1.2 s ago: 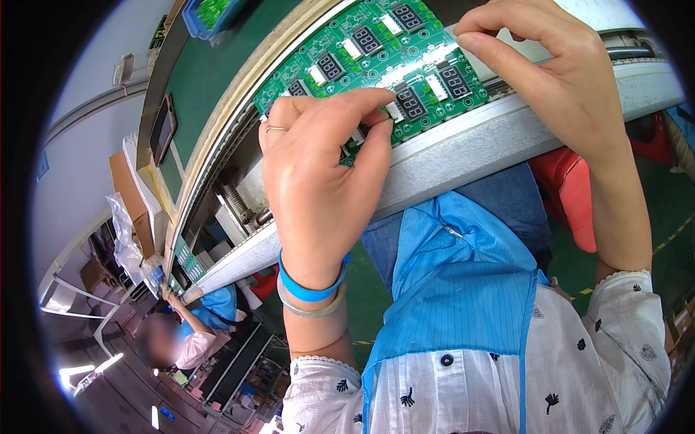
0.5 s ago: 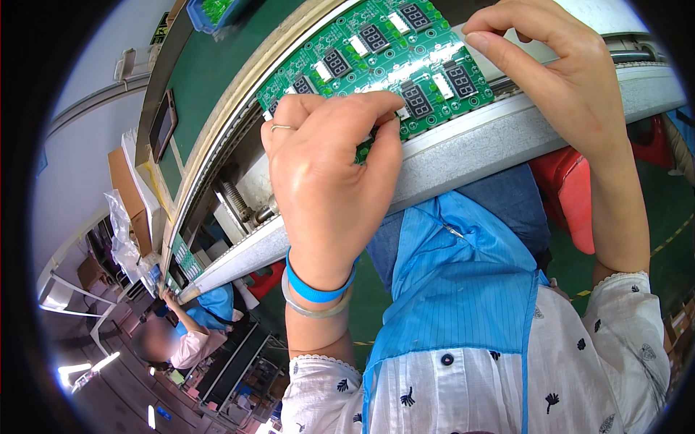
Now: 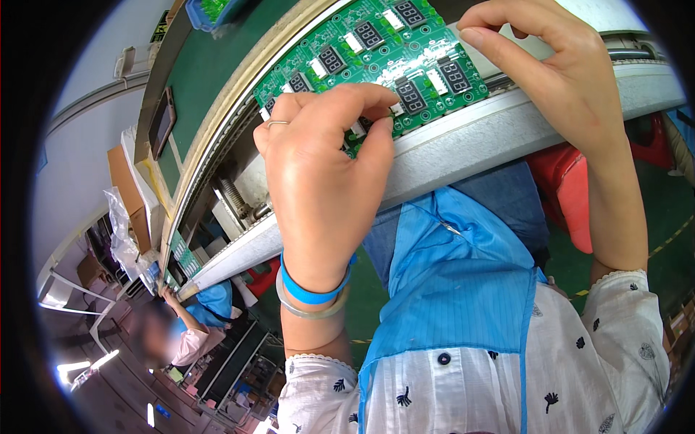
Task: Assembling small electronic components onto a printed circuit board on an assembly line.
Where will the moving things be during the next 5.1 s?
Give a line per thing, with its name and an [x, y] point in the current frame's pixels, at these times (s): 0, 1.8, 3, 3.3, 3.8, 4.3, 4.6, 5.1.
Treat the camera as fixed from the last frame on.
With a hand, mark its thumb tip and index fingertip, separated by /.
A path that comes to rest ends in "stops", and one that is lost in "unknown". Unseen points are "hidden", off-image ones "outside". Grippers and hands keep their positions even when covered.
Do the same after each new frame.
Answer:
small green LED: hidden hidden hidden hidden hidden [436, 12] [449, 30] [465, 95]
left hand: [380, 124]/[391, 105] [374, 121]/[379, 93] outside outside outside outside outside outside

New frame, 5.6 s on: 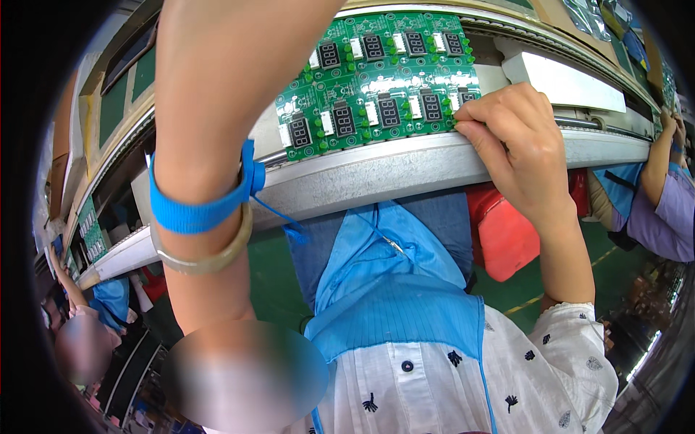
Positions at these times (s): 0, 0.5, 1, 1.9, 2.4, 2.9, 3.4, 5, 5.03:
small green LED: hidden hidden [370, 104] [361, 114] [353, 119] [393, 128] [410, 117] stops
left hand: outside [335, 55]/[332, 48] [350, 119]/[350, 93] [341, 129]/[343, 103] [340, 124]/[343, 102] [375, 135]/[386, 114] [390, 128]/[413, 109] [393, 129]/[411, 115] [393, 130]/[411, 116]
right hand: [465, 125]/[466, 116] [466, 124]/[471, 117] [463, 123]/[471, 117] [457, 120]/[470, 122] [466, 117]/[483, 123] [502, 95]/[511, 101] [500, 98]/[510, 105] [499, 103]/[515, 114] [497, 103]/[512, 114]

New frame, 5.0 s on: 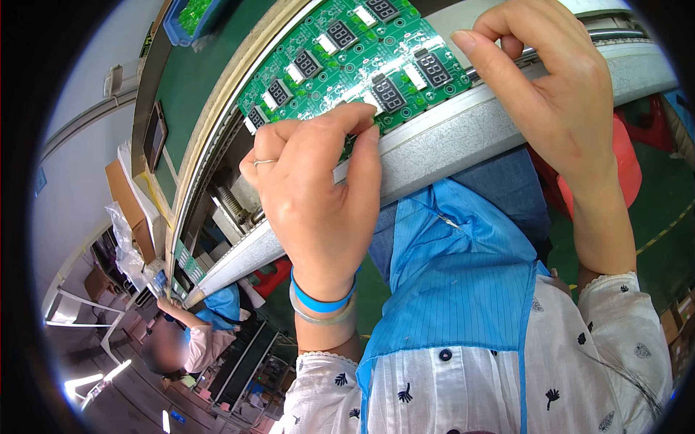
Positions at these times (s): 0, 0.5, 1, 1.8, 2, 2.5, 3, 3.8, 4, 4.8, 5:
small green LED: hidden hidden hidden hidden hidden hidden outside [456, 43] [455, 49] hidden hidden
left hand: [369, 132]/[371, 116] [361, 138]/[370, 115] [369, 128]/[375, 101] outside outside [179, 3]/[174, 2] [283, 29]/[296, 11] [374, 101]/[377, 77] [371, 102]/[371, 69] [378, 89]/[389, 39] [396, 92]/[394, 31]
right hand: [474, 48]/[500, 54] [473, 46]/[501, 53] [474, 46]/[502, 53] outside outside outside outside [480, 43]/[459, 32] [474, 47]/[458, 37] [448, 66]/[420, 43] [440, 100]/[413, 83]

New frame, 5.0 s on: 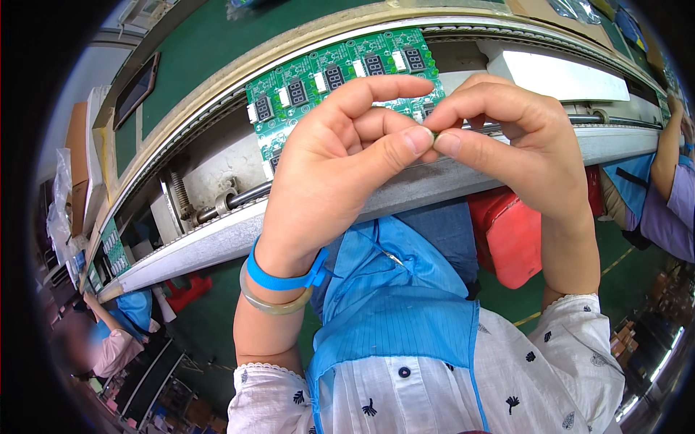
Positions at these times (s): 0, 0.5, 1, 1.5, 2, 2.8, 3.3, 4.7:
small green LED: [434, 137] [451, 144] [456, 123] [456, 122] [455, 122] [457, 128] [454, 117] hidden
left hand: [429, 129]/[426, 84] [435, 145]/[434, 97] [373, 88]/[373, 60] [319, 38]/[323, 23] outside outside outside [435, 151]/[444, 140]
right hand: [444, 145]/[431, 127] [461, 151]/[453, 131] [468, 127]/[469, 118] [470, 126]/[469, 117] [469, 127]/[467, 118] [470, 128]/[474, 116] [487, 120]/[492, 111] [460, 160]/[460, 136]

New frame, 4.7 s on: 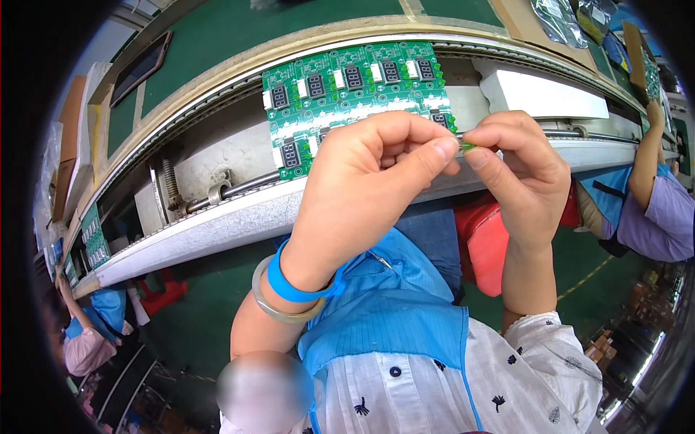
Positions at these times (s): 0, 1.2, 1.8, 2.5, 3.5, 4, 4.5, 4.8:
green circuit board panel: [358, 107] [358, 107] [358, 107] [364, 101] [585, 103] [598, 94] hidden hidden
left hand: [448, 144]/[453, 138] [202, 137]/[211, 127] [206, 136]/[218, 127] [168, 143]/[202, 128] [177, 135]/[205, 126] [201, 142]/[217, 130] [102, 207]/[110, 205] [93, 218]/[95, 225]
right hand: [465, 156]/[467, 135] [471, 142]/[471, 132] [468, 139]/[469, 130] [244, 187]/[259, 159] [525, 75]/[534, 89] [537, 93]/[536, 88] [567, 87]/[564, 100] [568, 90]/[567, 99]

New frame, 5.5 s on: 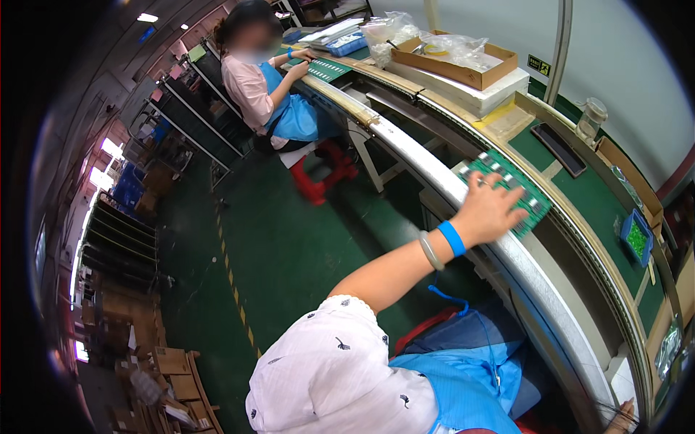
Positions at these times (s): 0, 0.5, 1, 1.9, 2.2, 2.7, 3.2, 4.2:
green circuit board panel: [506, 192] [592, 294] [623, 352] [614, 356] [608, 345] [581, 307] stops
left hand: [523, 215]/[519, 190] [589, 345]/[603, 314] [600, 402]/[616, 380] [591, 339]/[592, 327] [604, 316]/[604, 308] [629, 235]/[630, 226] [639, 218]/[635, 215] [597, 254]/[598, 253]
right hand: [624, 401]/[626, 406] [632, 397]/[627, 407] [624, 416]/[629, 411] [636, 374]/[635, 376] [627, 369]/[628, 368] [645, 286]/[645, 286] [639, 242]/[637, 241] [615, 273]/[613, 265]

